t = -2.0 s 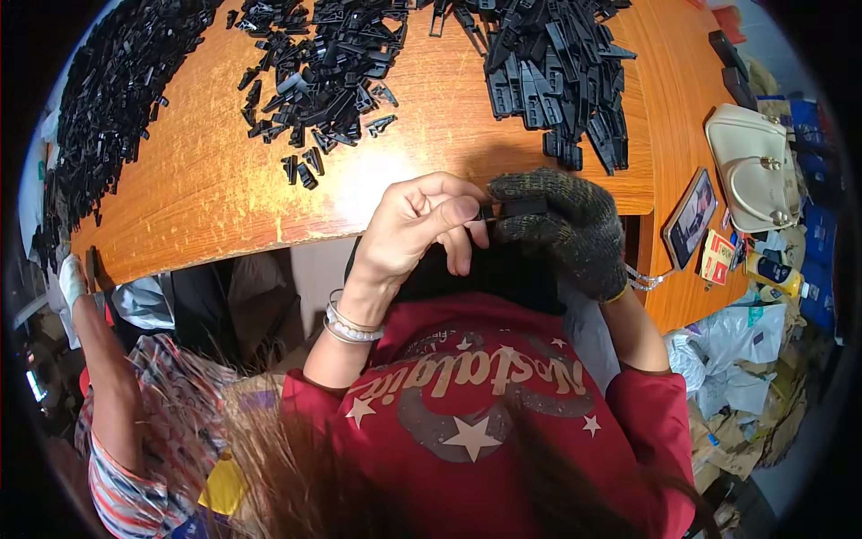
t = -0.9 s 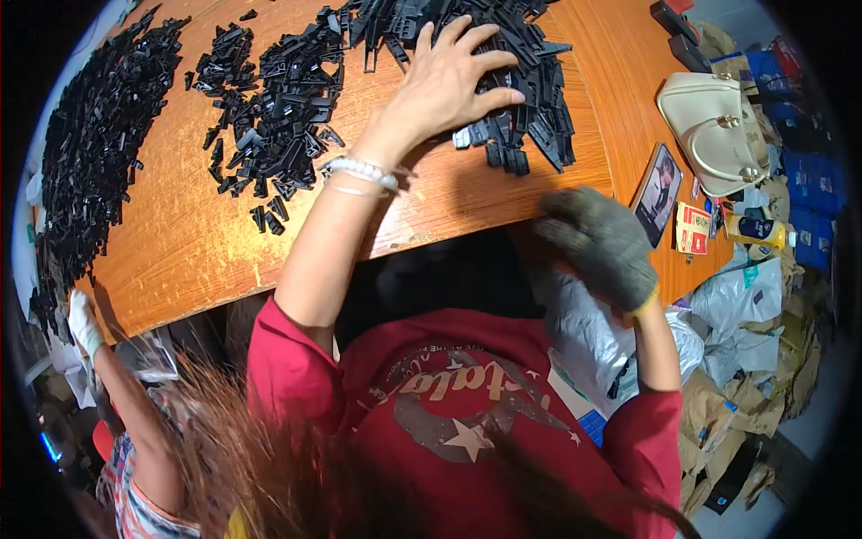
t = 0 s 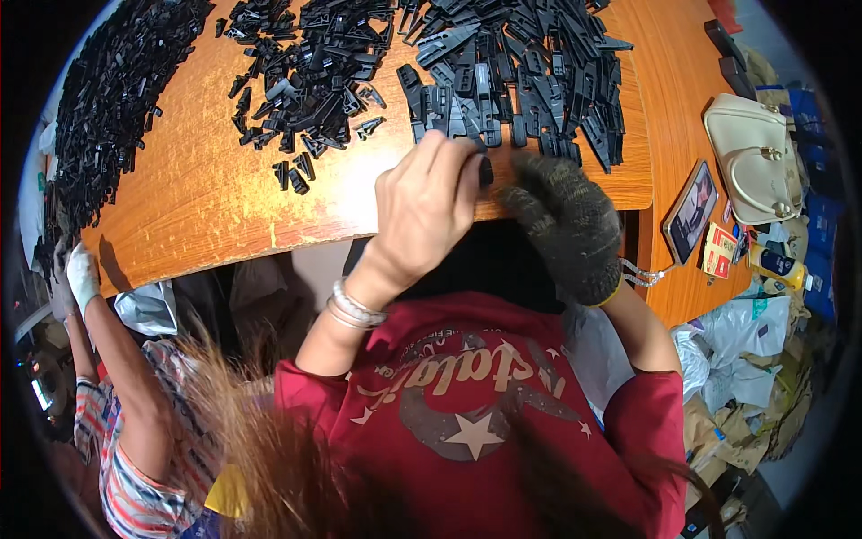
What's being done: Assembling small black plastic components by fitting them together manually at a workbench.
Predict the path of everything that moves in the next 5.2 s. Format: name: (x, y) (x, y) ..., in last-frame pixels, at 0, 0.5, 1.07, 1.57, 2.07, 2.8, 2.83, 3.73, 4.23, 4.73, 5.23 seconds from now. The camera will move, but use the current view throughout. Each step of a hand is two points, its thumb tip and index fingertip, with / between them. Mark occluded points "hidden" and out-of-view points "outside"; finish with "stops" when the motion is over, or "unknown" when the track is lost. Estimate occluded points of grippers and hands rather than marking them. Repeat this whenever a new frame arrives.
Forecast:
long black slotted plastic piece: (483, 164) (488, 157) (485, 181) (454, 182) hidden hidden hidden (517, 230) hidden hidden hidden
small black plastic clip: (369, 127) (369, 127) (379, 132) (429, 180) (423, 181) hidden hidden (488, 228) hidden hidden hidden
long black slotted plastic piece: (411, 92) (411, 92) (411, 92) (411, 92) (411, 92) (411, 92) (411, 92) (411, 92) (411, 92) (415, 88) (489, 192)
left hand: (471, 161)/(471, 151) (434, 174)/(433, 151) (380, 151)/(373, 143) (415, 185)/(422, 169) (423, 191)/(425, 171) (411, 190)/(409, 179) (407, 195)/(406, 184) (470, 224)/(482, 215) (445, 172)/(446, 169) (421, 113)/(401, 117) (344, 156)/(307, 133)
right hand: (506, 205)/(512, 179) (490, 187)/(495, 145) (487, 207)/(481, 166) (466, 204)/(456, 167) (456, 212)/(447, 185) (438, 212)/(441, 197) (440, 216)/(444, 201) (518, 247)/(505, 207) (696, 340)/(702, 324) (619, 273)/(610, 233) (483, 209)/(476, 180)

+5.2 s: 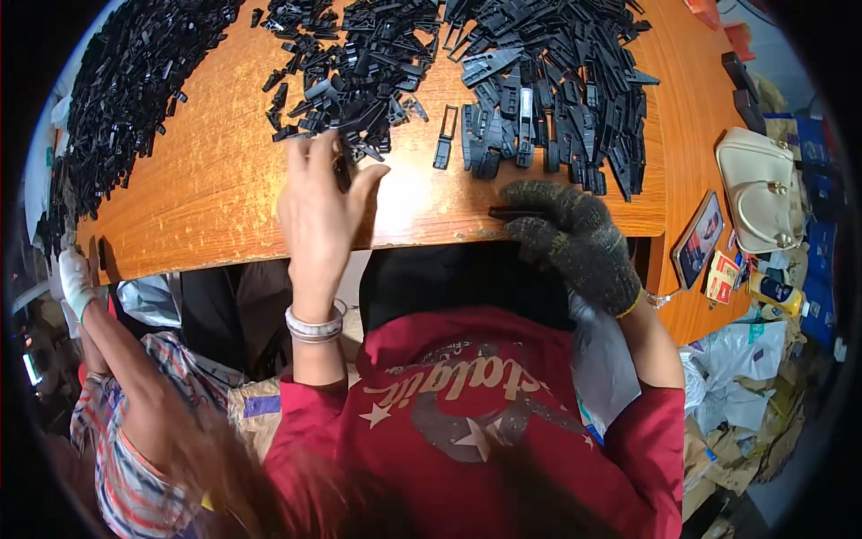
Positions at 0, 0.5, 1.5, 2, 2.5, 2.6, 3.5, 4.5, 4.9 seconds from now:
long black slotted plastic piece: (519, 213) (507, 198) (478, 211) (460, 214) (474, 227) (477, 230) (505, 258) hidden hidden
small black plastic clip: hidden hidden (449, 210) (437, 212) (425, 227) (423, 229) (486, 255) hidden hidden
long black slotted plastic piece: (446, 137) (446, 137) (446, 137) (446, 137) (446, 137) (446, 137) (446, 137) (458, 177) (520, 192)
small black plastic clip: hidden (423, 168) (423, 168) (423, 168) (423, 168) (423, 168) (423, 168) (423, 168) (443, 179)
left hand: (379, 165)/(344, 137) (380, 189)/(383, 182) (434, 217)/(439, 208) (431, 218)/(434, 203) (437, 225)/(430, 211) (437, 224)/(430, 212) (480, 254)/(484, 250) (466, 193)/(448, 180) (421, 187)/(436, 158)
right hand: (513, 229)/(506, 200) (503, 221)/(498, 195) (478, 233)/(478, 199) (471, 231)/(464, 205) (467, 237)/(459, 220) (464, 237)/(453, 216) (517, 283)/(497, 242) (566, 272)/(560, 234) (519, 222)/(511, 195)

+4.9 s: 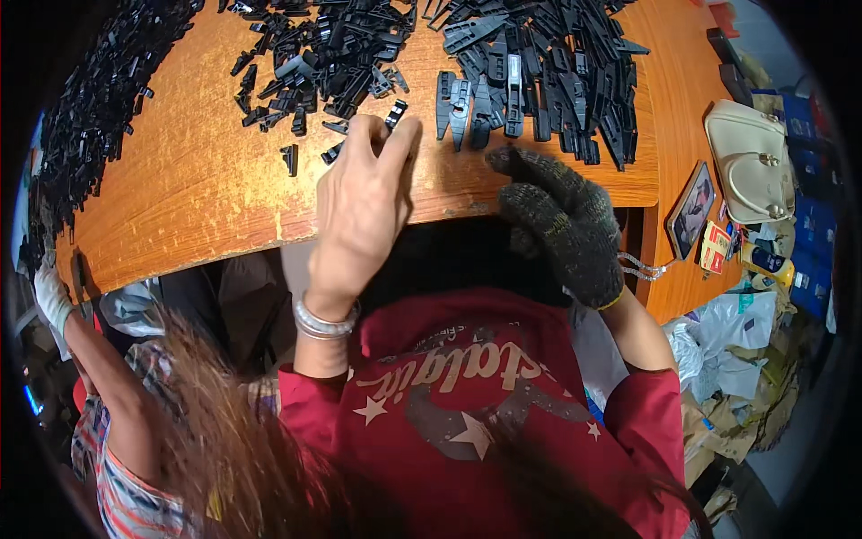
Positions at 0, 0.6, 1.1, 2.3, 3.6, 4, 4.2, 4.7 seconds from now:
long black slotted plastic piece: (504, 162) (478, 182) (504, 172) hidden (514, 199) hidden hidden hidden
small black plastic clip: (420, 154) (451, 169) (463, 173) (452, 173) (496, 196) hidden hidden hidden
left hand: (396, 164)/(410, 132) (428, 175)/(434, 168) (449, 179)/(450, 166) (446, 185)/(451, 166) (487, 193)/(473, 188) (440, 124)/(428, 125) (432, 125)/(416, 132) (434, 183)/(444, 165)
right hand: (505, 194)/(494, 166) (478, 226)/(450, 198) (500, 196)/(499, 166) (461, 196)/(476, 174) (528, 219)/(512, 182) (690, 331)/(692, 332) (669, 326)/(671, 327) (489, 201)/(488, 145)

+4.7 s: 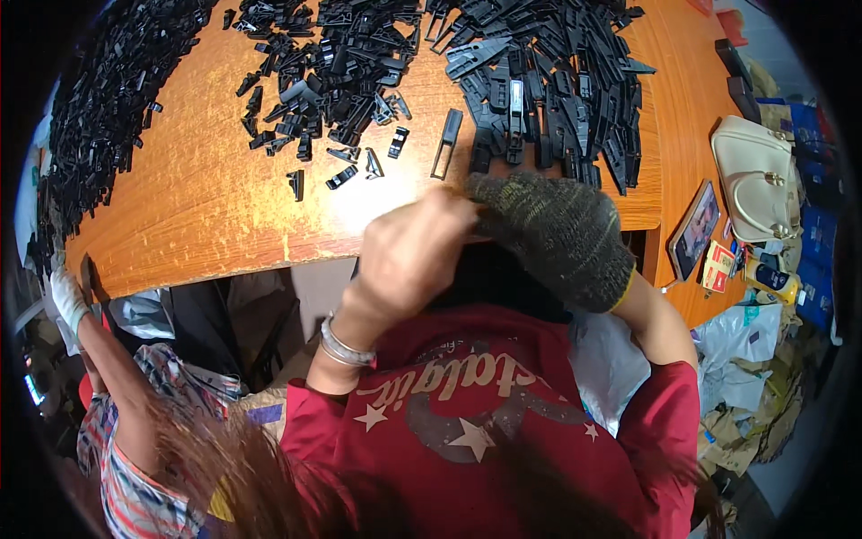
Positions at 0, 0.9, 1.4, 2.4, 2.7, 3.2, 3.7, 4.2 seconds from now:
long black slotted plastic piece: (474, 199) (499, 201) (482, 202) (485, 231) (486, 243) (514, 235) hidden hidden
small black plastic clip: (399, 141) (455, 197) (459, 203) (436, 206) (433, 257) (491, 238) hidden hidden
left hand: (442, 210)/(452, 193) (442, 203)/(444, 189) (456, 215)/(460, 194) (447, 208)/(449, 195) (430, 261)/(433, 229) (485, 235)/(473, 224) (448, 165)/(431, 171) (441, 180)/(438, 182)
right hand: (494, 226)/(496, 172) (503, 225)/(497, 188) (493, 215)/(485, 188) (468, 219)/(474, 207) (486, 267)/(473, 238) (497, 260)/(490, 221) (683, 348)/(694, 344) (561, 236)/(553, 187)

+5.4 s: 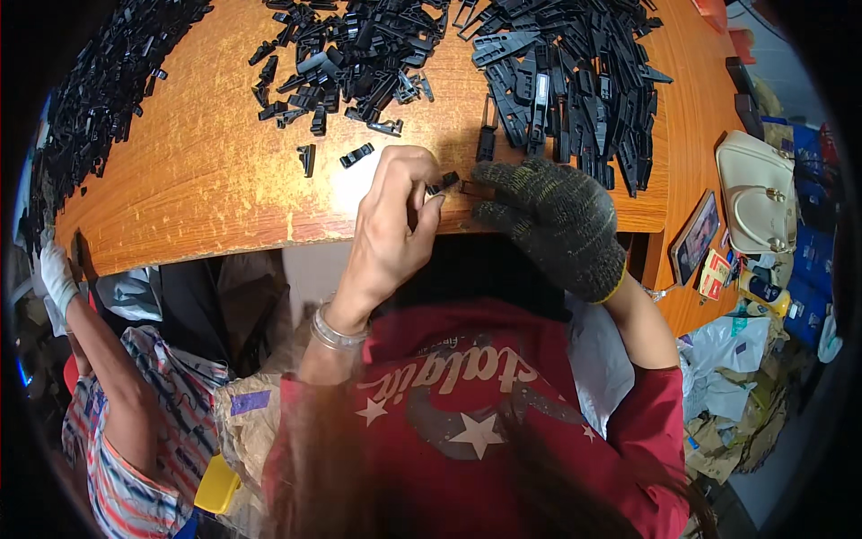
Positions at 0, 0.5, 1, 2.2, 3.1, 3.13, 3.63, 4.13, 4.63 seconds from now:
long black slotted plastic piece: (482, 189) (482, 185) hidden (521, 230) hidden hidden hidden hidden hidden
small black plastic clip: (443, 183) (445, 186) (442, 189) (500, 227) hidden hidden hidden hidden hidden
long black slotted plastic piece: (488, 131) (488, 131) (488, 131) (488, 131) (528, 190) (536, 206) (518, 195) (500, 185) hidden
small black plastic clip: (357, 155) (357, 155) (357, 155) (357, 155) (357, 155) (357, 155) (441, 176) (467, 182) hidden
left hand: (430, 194)/(434, 175) (431, 193)/(433, 170) (438, 199)/(440, 172) (496, 222)/(499, 224) (504, 217)/(490, 201) (513, 232)/(501, 213) (440, 181)/(442, 171) (459, 188)/(463, 173) (456, 202)/(459, 182)
right hand: (485, 218)/(484, 180) (486, 210)/(485, 174) (486, 218)/(473, 183) (517, 256)/(510, 215) (584, 270)/(582, 238) (552, 256)/(555, 217) (541, 181)/(540, 143) (509, 207)/(504, 173) (489, 232)/(476, 206)

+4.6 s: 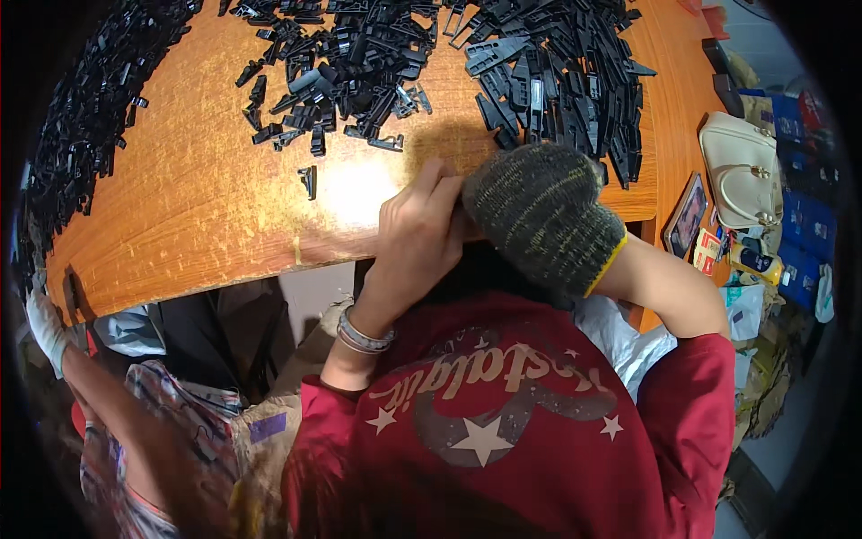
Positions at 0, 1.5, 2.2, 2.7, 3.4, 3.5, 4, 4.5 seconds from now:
long black slotted plastic piece: (494, 124) (494, 124) (497, 136) (503, 159) (510, 192) (515, 190) (507, 181) (504, 185)
small black plastic clip: (387, 143) (387, 143) (387, 143) (387, 143) (444, 169) (452, 173) (483, 174) (481, 176)
left hand: (460, 208)/(462, 189) (492, 218)/(491, 215) (480, 142)/(490, 127) (489, 164)/(498, 143) (418, 153)/(398, 147) (452, 182)/(442, 165) (471, 179)/(467, 173) (468, 184)/(469, 169)
right hand: (496, 237)/(482, 213) (517, 244)/(500, 203) (680, 339)/(681, 339) (565, 215)/(564, 198) (511, 210)/(511, 180) (514, 210)/(512, 179) (511, 201)/(506, 167) (513, 203)/(503, 168)

